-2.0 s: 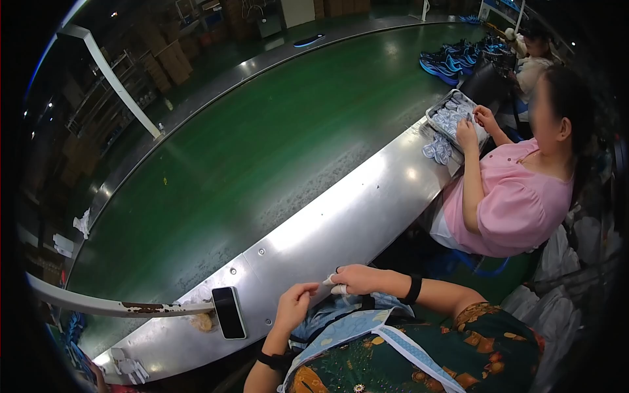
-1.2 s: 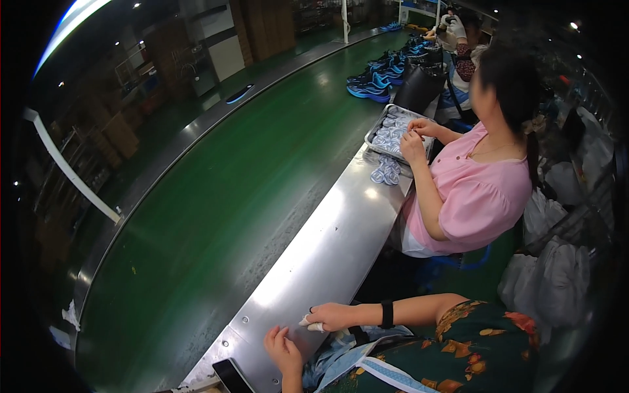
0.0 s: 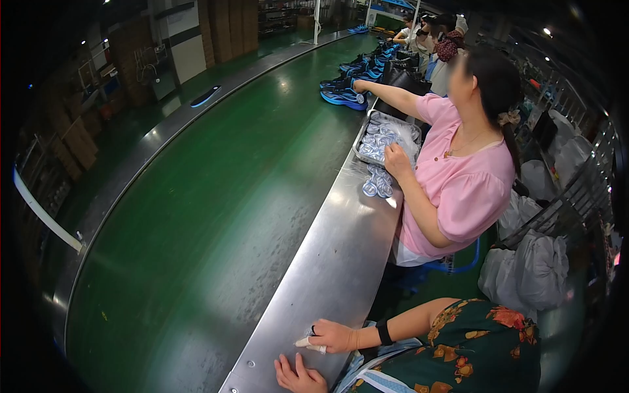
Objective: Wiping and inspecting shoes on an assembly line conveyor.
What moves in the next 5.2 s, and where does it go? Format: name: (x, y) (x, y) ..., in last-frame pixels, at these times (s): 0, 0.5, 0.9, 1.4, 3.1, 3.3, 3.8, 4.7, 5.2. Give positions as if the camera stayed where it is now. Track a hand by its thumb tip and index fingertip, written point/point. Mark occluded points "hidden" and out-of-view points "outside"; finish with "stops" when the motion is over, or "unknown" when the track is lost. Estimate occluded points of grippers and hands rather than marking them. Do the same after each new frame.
right hand: (313, 348)/(307, 343) (319, 350)/(313, 346) (320, 352)/(312, 349) (319, 348)/(308, 346) (323, 332)/(309, 332) (311, 345)/(295, 344) (311, 346)/(306, 343) (313, 350)/(306, 348) (290, 174)/(290, 169)

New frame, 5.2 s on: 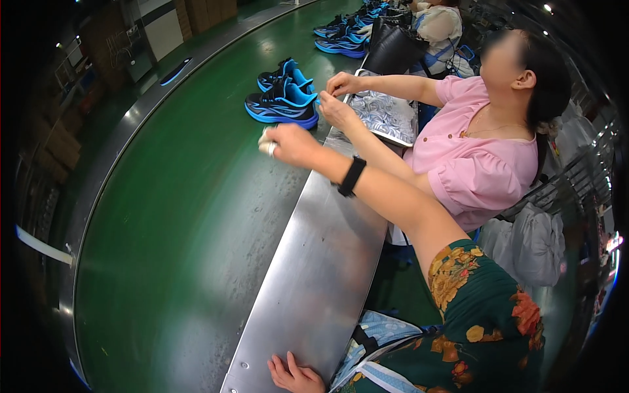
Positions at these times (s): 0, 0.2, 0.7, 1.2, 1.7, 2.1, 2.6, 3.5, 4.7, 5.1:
black and blue sneaker: (281, 108) (281, 108) (281, 108) (281, 108) (270, 123) (266, 287) (282, 364) outside outside (282, 390)
black and blue sneaker: (285, 79) (285, 79) (285, 79) (285, 79) (277, 90) (274, 224) (287, 313) (286, 342) stops
left hand: (301, 367)/(289, 354) (302, 368)/(290, 355) (301, 368)/(292, 356) (304, 367)/(295, 356) (294, 370)/(289, 359) (272, 328)/(246, 319) (278, 383)/(266, 372) outside/(295, 391) (314, 383)/(323, 372) (317, 378)/(330, 373)
right hand: (265, 151)/(265, 145) (286, 117)/(290, 109) (302, 114)/(302, 110) (301, 111)/(299, 106) (288, 108)/(291, 97) (277, 277)/(282, 261) (329, 328)/(313, 324) (319, 363)/(296, 377) (309, 373)/(285, 371) (313, 371)/(294, 364)

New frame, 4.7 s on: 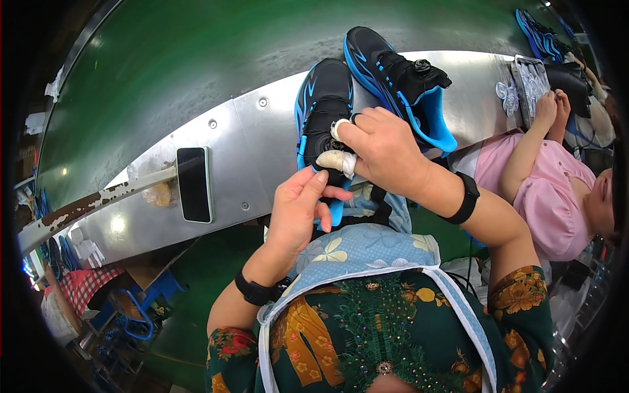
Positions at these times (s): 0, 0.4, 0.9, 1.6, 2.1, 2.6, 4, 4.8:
black and blue sneaker: (323, 128) (325, 123) (325, 124) (325, 120) (320, 118) (331, 130) (252, 114) (252, 114)
black and blue sneaker: (398, 88) (398, 88) (398, 88) (398, 88) (398, 88) (399, 88) (357, 117) (348, 105)
left hand: (323, 172)/(340, 172) (331, 170)/(343, 181) (332, 172)/(346, 172) (328, 165)/(345, 171) (327, 163)/(344, 164) (307, 210)/(322, 182) (315, 155)/(327, 164) (317, 150)/(326, 151)
right hand: (335, 155)/(324, 124) (341, 157)/(341, 127) (337, 165)/(331, 136) (346, 162)/(317, 140) (334, 161)/(326, 136) (413, 151)/(413, 142) (335, 143)/(316, 131) (326, 136)/(325, 118)

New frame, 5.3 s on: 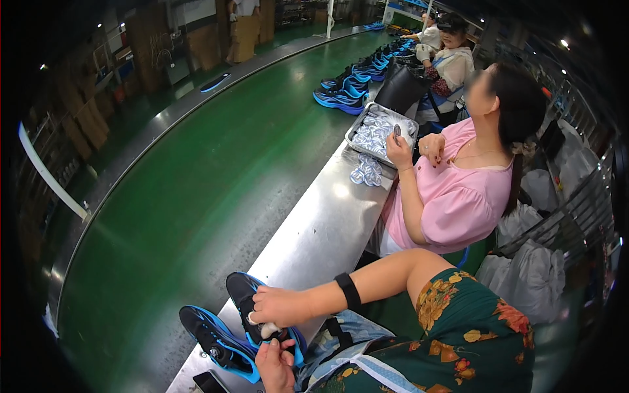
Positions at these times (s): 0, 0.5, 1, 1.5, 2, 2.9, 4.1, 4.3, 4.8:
black and blue sneaker: (219, 343) (219, 343) (219, 343) (219, 343) (219, 343) (147, 292) (138, 322) stops
black and blue sneaker: (260, 311) (259, 314) (250, 315) (250, 318) (249, 319) (178, 279) (155, 300) stops
left hand: (276, 342)/(283, 338) (278, 348)/(285, 341) (283, 336)/(293, 329) (285, 334)/(298, 328) (285, 333)/(296, 325) (168, 294)/(155, 283) (274, 367)/(265, 356) (271, 363)/(259, 350) (270, 378)/(258, 366)
right hand: (268, 333)/(266, 325) (272, 334)/(263, 330) (276, 323)/(258, 315) (282, 329)/(270, 320) (279, 328)/(263, 313) (289, 322)/(274, 309) (287, 317)/(279, 313) (294, 310)/(286, 306) (284, 331)/(278, 326)

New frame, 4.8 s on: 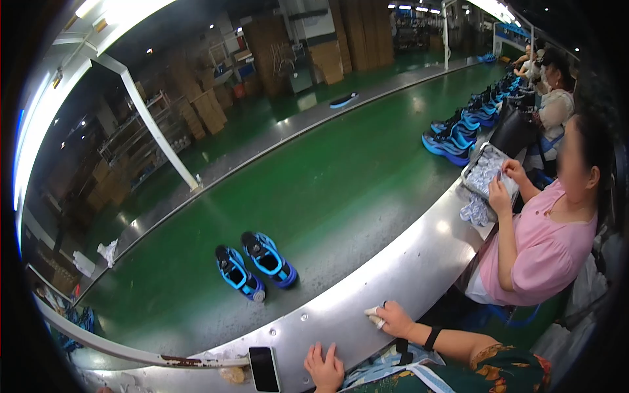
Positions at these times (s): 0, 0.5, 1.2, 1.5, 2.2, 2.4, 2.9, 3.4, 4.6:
left hand: (337, 359)/(334, 345) (334, 360)/(332, 346) (338, 354)/(335, 339) (337, 352)/(335, 338) (337, 349)/(334, 332) (336, 348)/(333, 332) (341, 346)/(338, 330) (343, 346)/(340, 331) (348, 345)/(346, 330)
right hand: (373, 319)/(370, 313) (372, 318)/(370, 313) (375, 311)/(377, 308) (376, 309)/(379, 307) (378, 307)/(376, 302) (377, 307)/(377, 303) (382, 304)/(378, 299) (381, 302)/(382, 300) (387, 304)/(382, 297)

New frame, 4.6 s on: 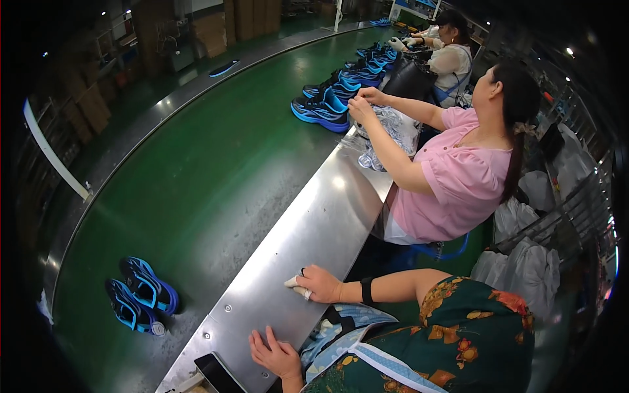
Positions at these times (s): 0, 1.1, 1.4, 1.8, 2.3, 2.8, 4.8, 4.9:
left hand: (278, 345)/(267, 331) (280, 339)/(270, 325) (280, 340)/(269, 325) (281, 336)/(268, 324) (279, 338)/(265, 325) (281, 336)/(267, 323) outside outside
right hand: (299, 290)/(291, 284) (302, 284)/(292, 278) (303, 285)/(291, 278) (300, 287)/(290, 280) (300, 288)/(291, 281) (301, 287)/(292, 280) (377, 341)/(359, 332) (378, 339)/(360, 331)

